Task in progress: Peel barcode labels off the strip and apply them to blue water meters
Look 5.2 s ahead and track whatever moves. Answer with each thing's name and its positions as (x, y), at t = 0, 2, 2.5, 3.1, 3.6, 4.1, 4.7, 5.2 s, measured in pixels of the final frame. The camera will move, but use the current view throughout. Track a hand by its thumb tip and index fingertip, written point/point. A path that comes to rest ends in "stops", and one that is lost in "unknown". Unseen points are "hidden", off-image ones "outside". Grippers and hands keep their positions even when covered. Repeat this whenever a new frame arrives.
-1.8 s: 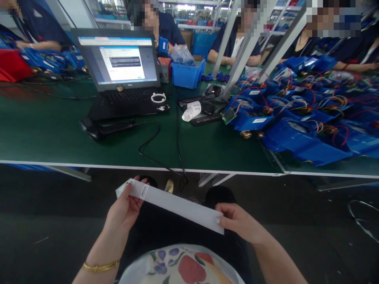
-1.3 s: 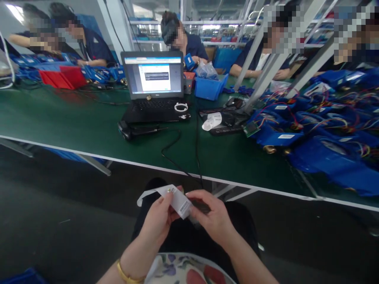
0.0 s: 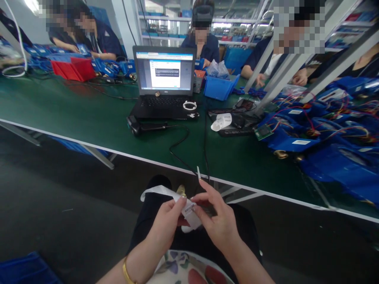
white barcode label strip: (176, 199) (141, 182) (129, 177) (181, 170) (206, 175) (212, 177) (211, 173) (213, 178)
small barcode label: (198, 173) hidden hidden (266, 111) (253, 108) (247, 116) (249, 114) (250, 116)
small barcode label: (189, 210) hidden hidden (216, 168) (208, 156) (208, 158) (207, 156) (207, 165)
left hand: (190, 197)/(192, 209) (104, 150)/(99, 138) (73, 130)/(62, 114) (180, 157)/(170, 133) (215, 170)/(203, 144) (222, 173)/(208, 148) (209, 166)/(208, 151) (217, 170)/(209, 159)

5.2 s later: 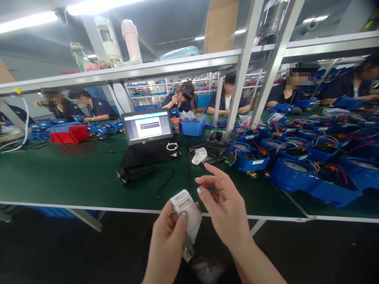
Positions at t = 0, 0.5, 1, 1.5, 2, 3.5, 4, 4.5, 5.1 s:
white barcode label strip: (191, 216) (191, 218) (192, 217) (190, 211) (194, 207) (175, 216) (183, 229) (171, 225) (193, 260)
small barcode label: (202, 161) (189, 211) (189, 207) (186, 201) (185, 202) hidden hidden hidden hidden
small barcode label: hidden hidden hidden hidden hidden (200, 225) (197, 235) (225, 280) (196, 270)
small barcode label: hidden hidden hidden hidden hidden (192, 222) (189, 231) (218, 274) (194, 261)
small barcode label: hidden hidden hidden hidden hidden (157, 209) (151, 213) (184, 235) (192, 248)
left hand: (190, 208)/(188, 198) (185, 205)/(191, 198) (185, 204)/(189, 194) (192, 205)/(190, 193) (188, 201)/(187, 196) unknown
right hand: (202, 189)/(204, 172) (197, 204)/(196, 209) (195, 202)/(195, 206) (193, 201)/(194, 197) (191, 210)/(192, 197) (314, 269)/(309, 263) outside outside (186, 279)/outside

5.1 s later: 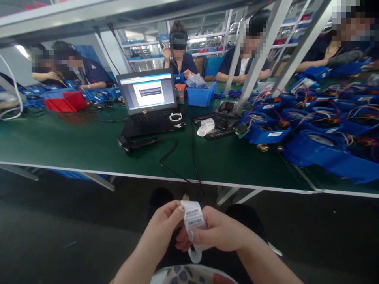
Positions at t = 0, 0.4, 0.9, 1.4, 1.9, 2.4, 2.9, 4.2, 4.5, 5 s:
white barcode label strip: (193, 221) (186, 208) (186, 212) (185, 211) (189, 206) (188, 209) (193, 205) (186, 202) (178, 200) (171, 202)
small barcode label: (196, 229) (190, 219) (190, 213) (191, 213) (203, 185) (203, 178) (225, 162) (217, 178) (213, 185) (212, 173)
small barcode label: (195, 222) (188, 213) hidden hidden hidden (195, 212) (204, 170) (195, 176) (196, 187) (195, 187)
left hand: (186, 207)/(187, 219) (187, 201)/(186, 203) (189, 204)/(190, 206) (191, 205)/(191, 208) (191, 200)/(193, 202) (194, 203)/(195, 210) (201, 208)/(203, 207) (183, 196)/(169, 171) (170, 185)/(155, 163) (153, 176)/(137, 157)
right hand: (187, 236)/(181, 243) (198, 214)/(194, 208) (199, 215)/(194, 213) (199, 215)/(197, 214) (210, 215)/(207, 205) (206, 209)/(207, 187) (213, 204)/(229, 175) (203, 219)/(214, 188) (204, 225)/(205, 197) unknown

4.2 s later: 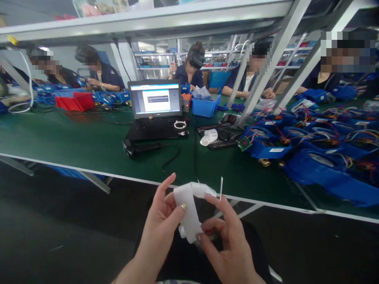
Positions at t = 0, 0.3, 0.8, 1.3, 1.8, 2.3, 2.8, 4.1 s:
white barcode label strip: (189, 210) (181, 207) (174, 209) (174, 206) (195, 203) (196, 203) (198, 200) (204, 199)
small barcode label: (221, 188) (216, 196) (216, 183) (216, 169) (216, 156) (214, 155) (215, 154) (217, 158)
small barcode label: (200, 185) (198, 195) (198, 195) (197, 195) (195, 195) (195, 193) (196, 190) (203, 190)
left hand: (187, 203)/(174, 177) (174, 191)/(161, 168) (159, 181)/(144, 161) (164, 180)/(150, 157) (195, 199)/(180, 164) (195, 200)/(182, 163) (197, 200)/(182, 162) (195, 189)/(184, 182)
right hand: (206, 229)/(218, 198) (204, 236)/(208, 207) unknown

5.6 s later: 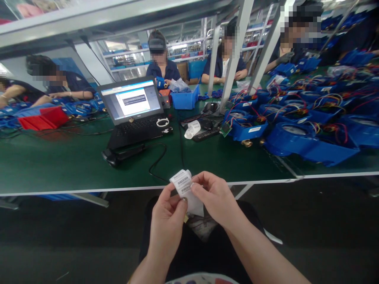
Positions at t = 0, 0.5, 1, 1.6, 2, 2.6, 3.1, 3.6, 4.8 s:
white barcode label strip: (190, 199) (187, 194) (189, 197) (160, 193) (162, 200) (161, 201) (172, 192) (180, 198) (170, 188)
small barcode label: hidden hidden hidden (199, 215) (205, 228) (202, 228) (181, 192) (177, 189) (153, 172)
left hand: (189, 198)/(184, 182) (187, 195)/(182, 183) (184, 195)/(178, 183) (123, 176)/(116, 168) (127, 178)/(122, 171) (125, 178)/(121, 172) (162, 182)/(163, 175) (171, 184)/(173, 179) (150, 174)/(146, 168)
right hand: (192, 186)/(192, 188) (191, 189)/(192, 189) (192, 185)/(196, 172) (212, 224)/(203, 214) (204, 222)/(198, 218) (208, 225)/(210, 227) (185, 186)/(190, 172) (183, 184)/(186, 170) (190, 212)/(191, 212)

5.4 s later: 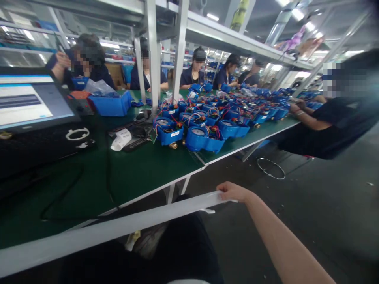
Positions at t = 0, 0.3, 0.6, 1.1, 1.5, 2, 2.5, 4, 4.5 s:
white barcode label strip: (118, 227) (120, 228) (121, 230) (105, 219) (116, 209) (133, 204) (138, 214) (92, 141) (92, 141)
blank white backing paper piece: hidden hidden hidden (171, 221) (171, 225) (201, 233) hidden hidden hidden
right hand: (213, 195)/(222, 198) (229, 192)/(235, 196) (165, 204)/(160, 203) (105, 235)/(115, 246) (111, 236)/(116, 242) unknown

